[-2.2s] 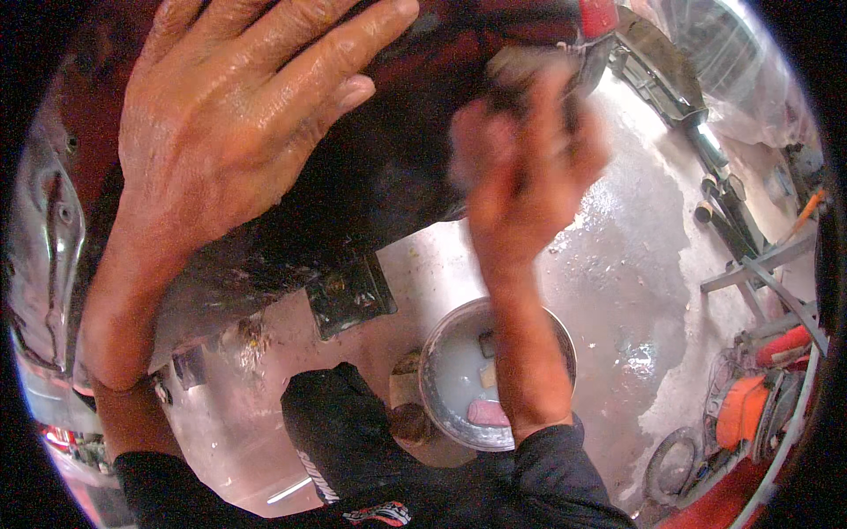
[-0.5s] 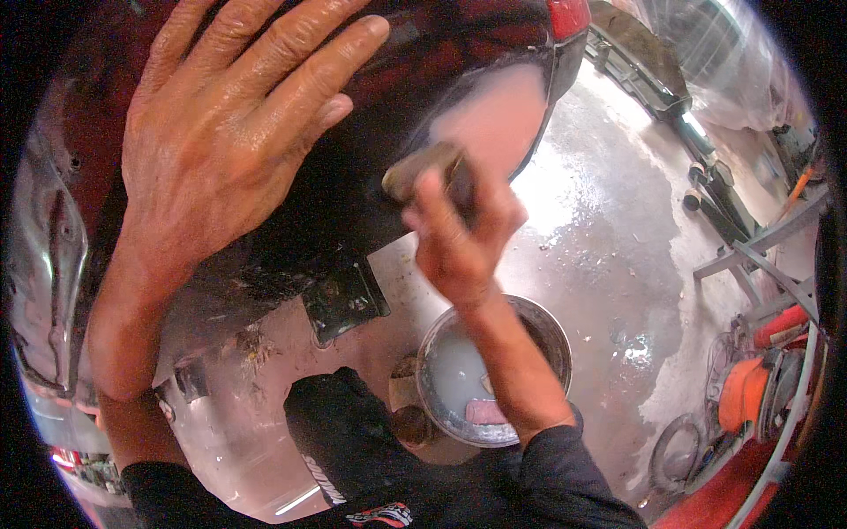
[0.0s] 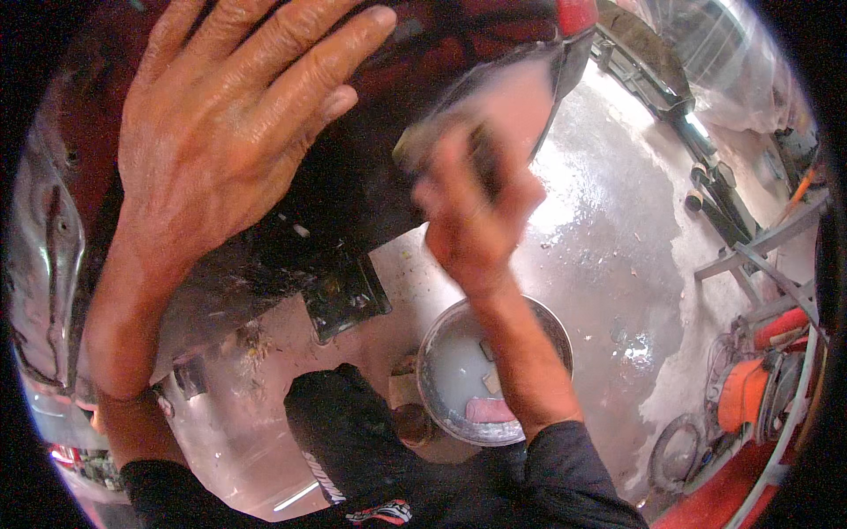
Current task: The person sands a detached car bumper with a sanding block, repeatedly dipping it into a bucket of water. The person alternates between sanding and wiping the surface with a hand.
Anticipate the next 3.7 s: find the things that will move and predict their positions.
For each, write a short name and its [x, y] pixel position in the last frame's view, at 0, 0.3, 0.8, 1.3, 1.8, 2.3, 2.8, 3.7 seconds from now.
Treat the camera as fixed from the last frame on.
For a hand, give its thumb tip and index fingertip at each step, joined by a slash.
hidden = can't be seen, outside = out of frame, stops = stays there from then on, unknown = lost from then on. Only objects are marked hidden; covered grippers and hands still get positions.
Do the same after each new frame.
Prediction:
sandpaper-wrapped sanding block: [447, 148] [443, 173] [555, 58] [566, 61] [509, 122] [526, 120] [562, 93] [432, 179]
left hand: [325, 97]/[331, 28] [356, 89]/[358, 14] [353, 98]/[360, 22] [335, 75]/[337, 11] [333, 85]/[342, 17] unknown
right hand: [440, 158]/[461, 116] [430, 180]/[454, 132] [492, 107]/[532, 54] [527, 67]/[571, 22] [472, 163]/[485, 135] [496, 133]/[542, 93] [536, 95]/[579, 58] [433, 169]/[457, 137]

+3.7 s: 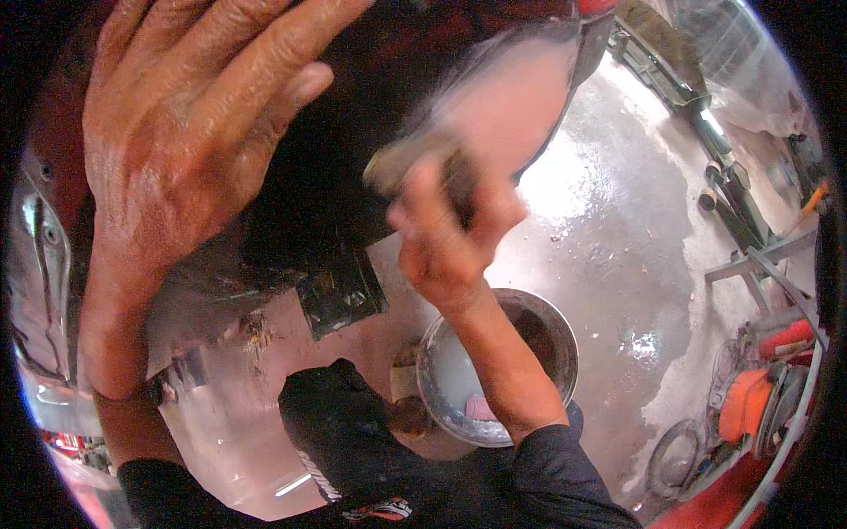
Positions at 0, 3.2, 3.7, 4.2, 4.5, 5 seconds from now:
sandpaper-wrapped sanding block: [420, 172] [483, 178] [460, 151] [563, 32] [524, 80] [557, 34]
left hand: [312, 88]/[335, 13] [260, 83]/[263, 23] [302, 93]/[300, 23] [307, 74]/[299, 7] [311, 78]/[299, 10] [309, 66]/outside
right hand: [423, 160]/[447, 124] [467, 192]/[481, 165] [454, 166]/[460, 132] [522, 50]/outside [501, 110]/[533, 62] [531, 70]/[575, 20]

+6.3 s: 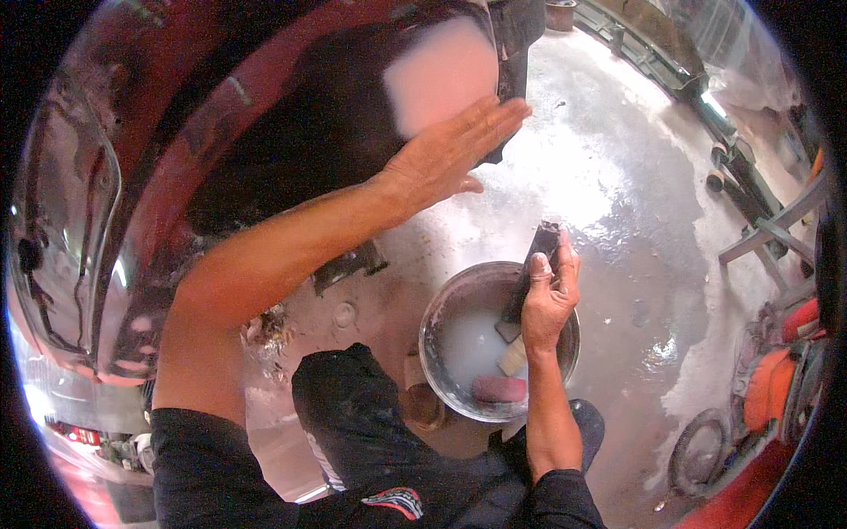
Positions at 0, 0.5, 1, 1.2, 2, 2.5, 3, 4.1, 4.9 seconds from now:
sandpaper-wrapped sanding block: [536, 262] [530, 263] [473, 269] [452, 249] [496, 270] [498, 274] [509, 273] [526, 288] [593, 299]
left hand: [469, 189]/[520, 125] [523, 263]/[520, 248] [461, 240]/[465, 234] [487, 264]/[461, 229] [509, 265]/[511, 211] [472, 97]/[484, 87] [466, 133]/[463, 127] [504, 324]/[503, 279] [493, 354]/[488, 351]
right hand: [538, 256]/[559, 228] [530, 260]/[570, 232] [475, 297]/[497, 266] [462, 299]/[478, 269] [496, 298]/[511, 257] [509, 294]/[518, 255] [520, 295]/[532, 254] [510, 291]/[533, 263] [619, 282]/[606, 264]

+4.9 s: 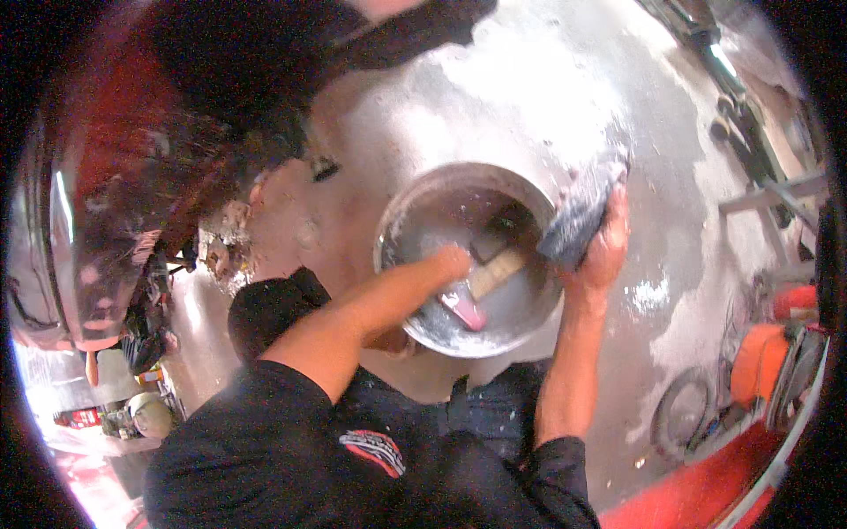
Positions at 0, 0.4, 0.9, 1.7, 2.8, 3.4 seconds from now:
sandpaper-wrapped sanding block: [582, 212] [578, 195] [527, 145] [317, 40] hidden hidden
left hand: [464, 274]/[459, 270] [461, 109]/[453, 136] [332, 105]/[375, 3] unknown
right hand: [615, 194]/[599, 171] [604, 176]/[601, 159] [519, 143]/[564, 94] [310, 69]/[303, 34] unknown

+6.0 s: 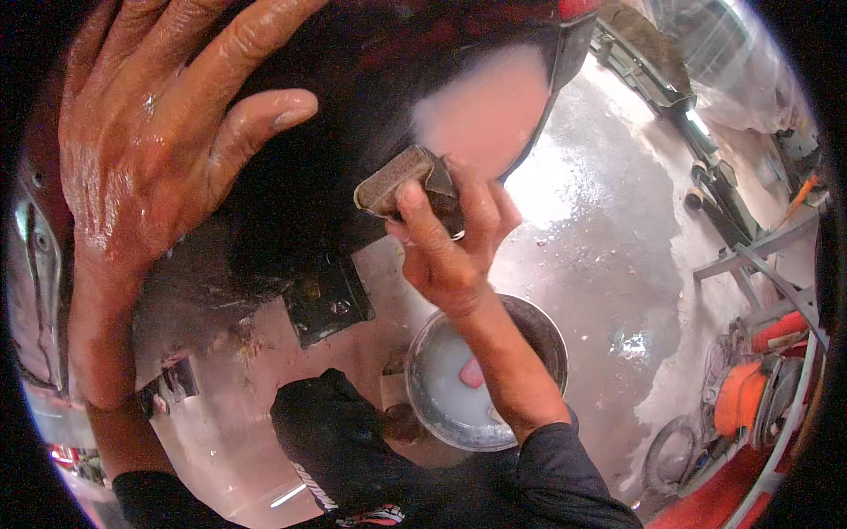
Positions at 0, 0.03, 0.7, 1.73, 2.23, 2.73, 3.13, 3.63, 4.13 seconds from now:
sandpaper-wrapped sanding block: [408, 189] [414, 171] [419, 133] [387, 218] [483, 112] [550, 69] [526, 63] [375, 163] [489, 59]
right hand: [431, 171]/[444, 132] [425, 176]/[436, 139] [433, 145]/[450, 105] [380, 226]/[383, 211] [468, 139]/[500, 98] [527, 92]/[570, 45] [488, 100]/[545, 47] [386, 175]/[404, 127] [458, 100]/[493, 46]

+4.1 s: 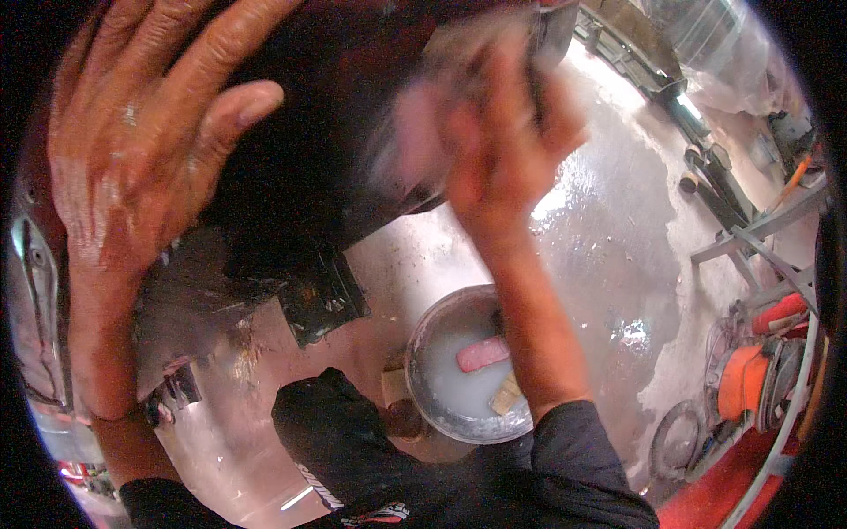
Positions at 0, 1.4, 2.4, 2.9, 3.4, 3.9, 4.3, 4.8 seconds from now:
sandpaper-wrapped sanding block: [483, 60] [512, 82] [417, 191] [483, 82] [525, 62] [394, 153] [401, 178] [462, 57]
right hand: [454, 101]/[487, 46] [474, 96]/[525, 47] [442, 193]/[452, 169] [483, 118]/[504, 74] [491, 101]/[526, 53] [412, 161]/[444, 101] [400, 200]/[410, 159] [447, 102]/[465, 47]

